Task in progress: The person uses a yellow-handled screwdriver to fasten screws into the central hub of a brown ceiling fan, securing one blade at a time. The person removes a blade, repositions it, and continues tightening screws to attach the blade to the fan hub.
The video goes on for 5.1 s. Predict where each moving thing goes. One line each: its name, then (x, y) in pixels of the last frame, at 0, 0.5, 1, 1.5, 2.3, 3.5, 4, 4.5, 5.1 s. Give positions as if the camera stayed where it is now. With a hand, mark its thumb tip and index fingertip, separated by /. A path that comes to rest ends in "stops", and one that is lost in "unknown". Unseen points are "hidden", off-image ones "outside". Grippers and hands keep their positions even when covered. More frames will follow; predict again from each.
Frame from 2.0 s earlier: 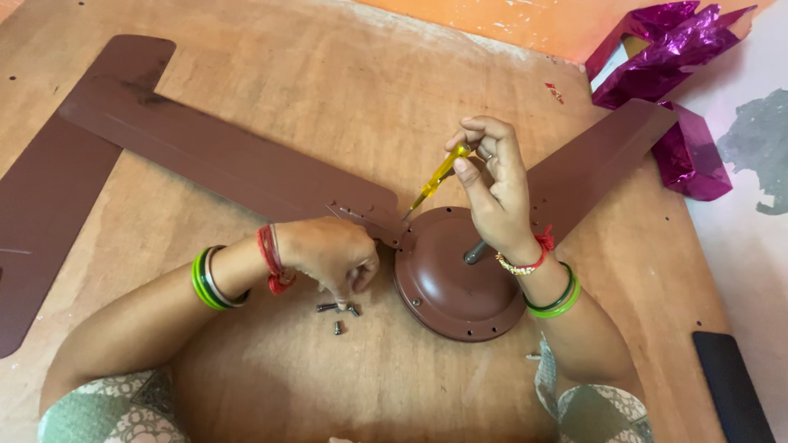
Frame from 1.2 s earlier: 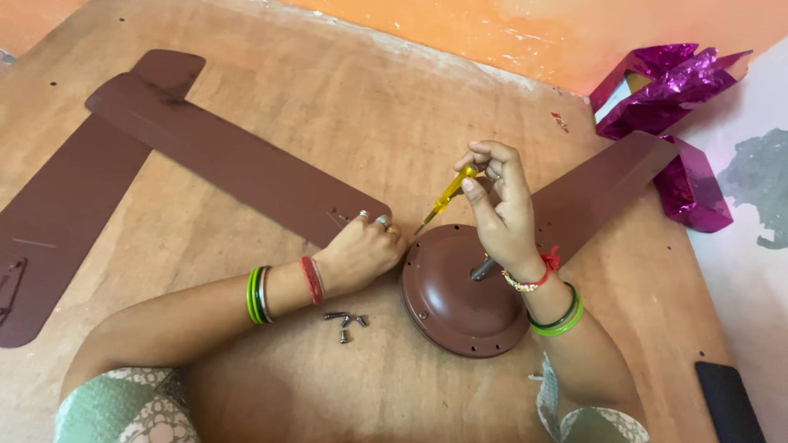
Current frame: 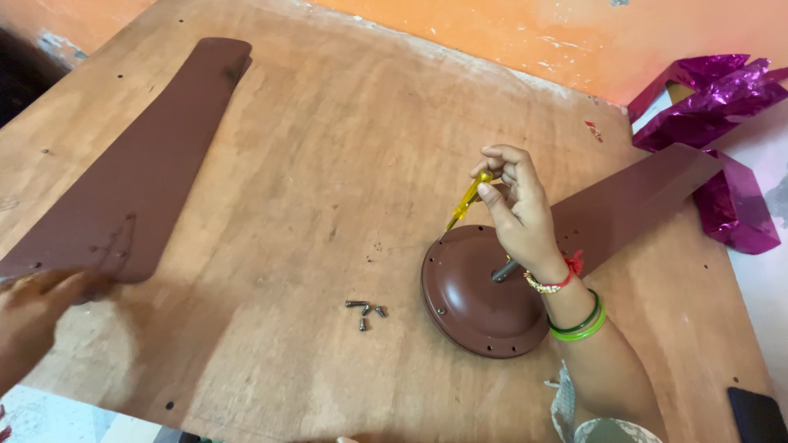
yellow-handled screwdriver: (467, 203) (468, 204) (503, 192) (652, 186) (608, 153) (581, 171) (587, 180) (616, 186) (578, 205)
brown fan blade: (145, 172) (131, 153) (258, 132) stops
brown fan hub with attached blade: (488, 290) (488, 290) (488, 290) (493, 301) (465, 312) (454, 337) (467, 355) (480, 348) (482, 341)
left hand: (63, 287)/(107, 263) (165, 206)/(127, 166) (206, 218)/(192, 183) (515, 310)/(556, 263) (471, 303)/(490, 285) (470, 305)/(482, 265) (453, 360)/(457, 287) (417, 367)/(446, 287) (418, 311)/(439, 236)
right hand: (481, 186)/(486, 155) (479, 189)/(484, 156) (513, 185)/(517, 161) (681, 155)/(699, 123) (606, 157)/(616, 125) (577, 175)/(568, 149) (578, 179)/(574, 148) (597, 191)/(595, 165) (569, 210)/(556, 193)

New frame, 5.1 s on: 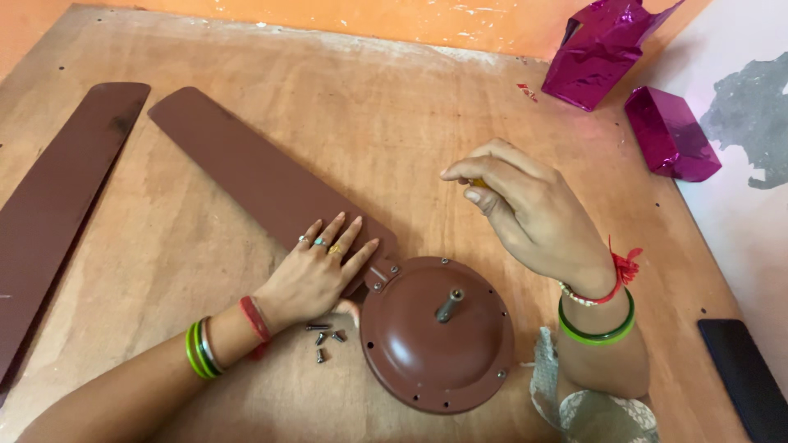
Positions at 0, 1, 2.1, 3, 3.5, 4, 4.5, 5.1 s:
yellow-handled screwdriver: (477, 183) hidden (466, 161) (394, 199) (386, 204) (388, 197) (377, 204) (372, 207)
brown fan hub with attached blade: (437, 333) (468, 259) (445, 267) (437, 268) (430, 279) stops
left hand: (366, 321)/(371, 238) (320, 202)/(346, 177) (350, 255)/(353, 229) (363, 240)/(363, 235) (356, 250)/(358, 242) stops
right hand: (471, 190)/(451, 177) (467, 235)/(445, 176) (464, 145)/(478, 125) (388, 206)/(371, 164) (380, 206)/(372, 171) (381, 188)/(380, 149) (374, 202)/(373, 167) (376, 199)/(370, 167)

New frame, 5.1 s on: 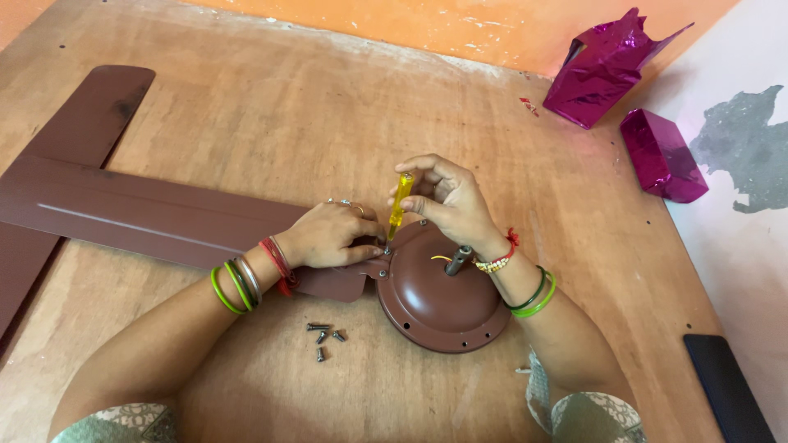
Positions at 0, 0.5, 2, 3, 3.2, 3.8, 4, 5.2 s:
right hand: (402, 202)/(399, 170) (404, 204)/(399, 179) (409, 198)/(402, 189) (402, 212)/(399, 196) (404, 205)/(398, 193) (407, 211)/(384, 198) (408, 211)/(392, 195) (405, 212)/(402, 173)

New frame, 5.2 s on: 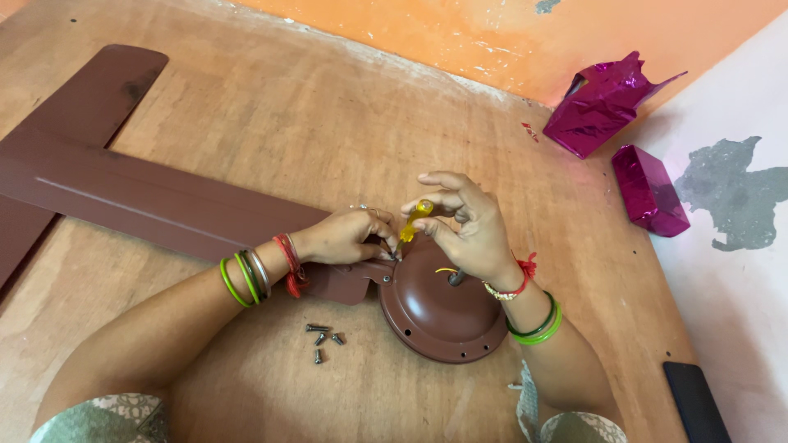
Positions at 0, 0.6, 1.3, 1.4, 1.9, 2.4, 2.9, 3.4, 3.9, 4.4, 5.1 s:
right hand: (419, 219)/(421, 182) (414, 224)/(407, 203) (414, 224)/(399, 194) (417, 223)/(398, 194) (418, 227)/(406, 211) (415, 220)/(409, 204) (409, 230)/(411, 208) (415, 228)/(407, 214) (410, 241)/(412, 222) (411, 233)/(426, 217) (421, 222)/(410, 208)

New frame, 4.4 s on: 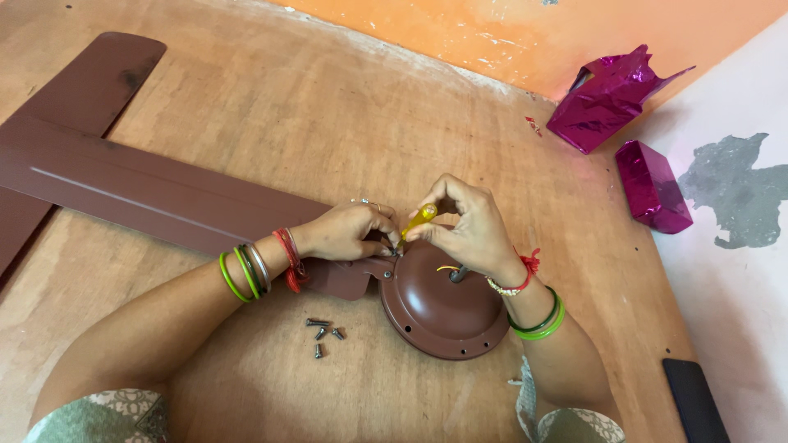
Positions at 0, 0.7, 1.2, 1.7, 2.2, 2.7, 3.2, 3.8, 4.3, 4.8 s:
right hand: (413, 228)/(429, 212) (423, 216)/(412, 202) (415, 222)/(422, 207) (414, 215)/(424, 200) (422, 217)/(413, 203) (422, 206)/(402, 171) (416, 221)/(411, 204) (420, 222)/(421, 206) (423, 214)/(405, 183) (422, 214)/(404, 184)

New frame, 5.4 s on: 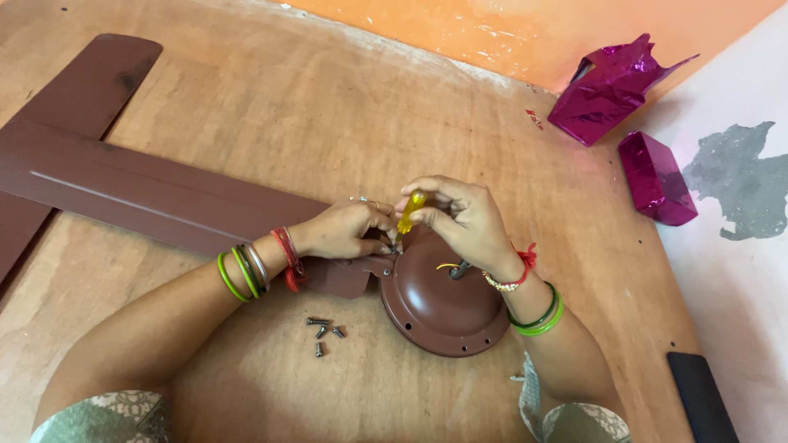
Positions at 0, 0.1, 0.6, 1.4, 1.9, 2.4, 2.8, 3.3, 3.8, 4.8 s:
right hand: (421, 213)/(405, 192) (416, 215)/(407, 192) (421, 208)/(413, 189) (427, 201)/(410, 186) (424, 208)/(411, 190) (420, 209)/(415, 190) (425, 208)/(413, 193) (422, 205)/(408, 189) (421, 211)/(416, 191) (420, 201)/(417, 178)

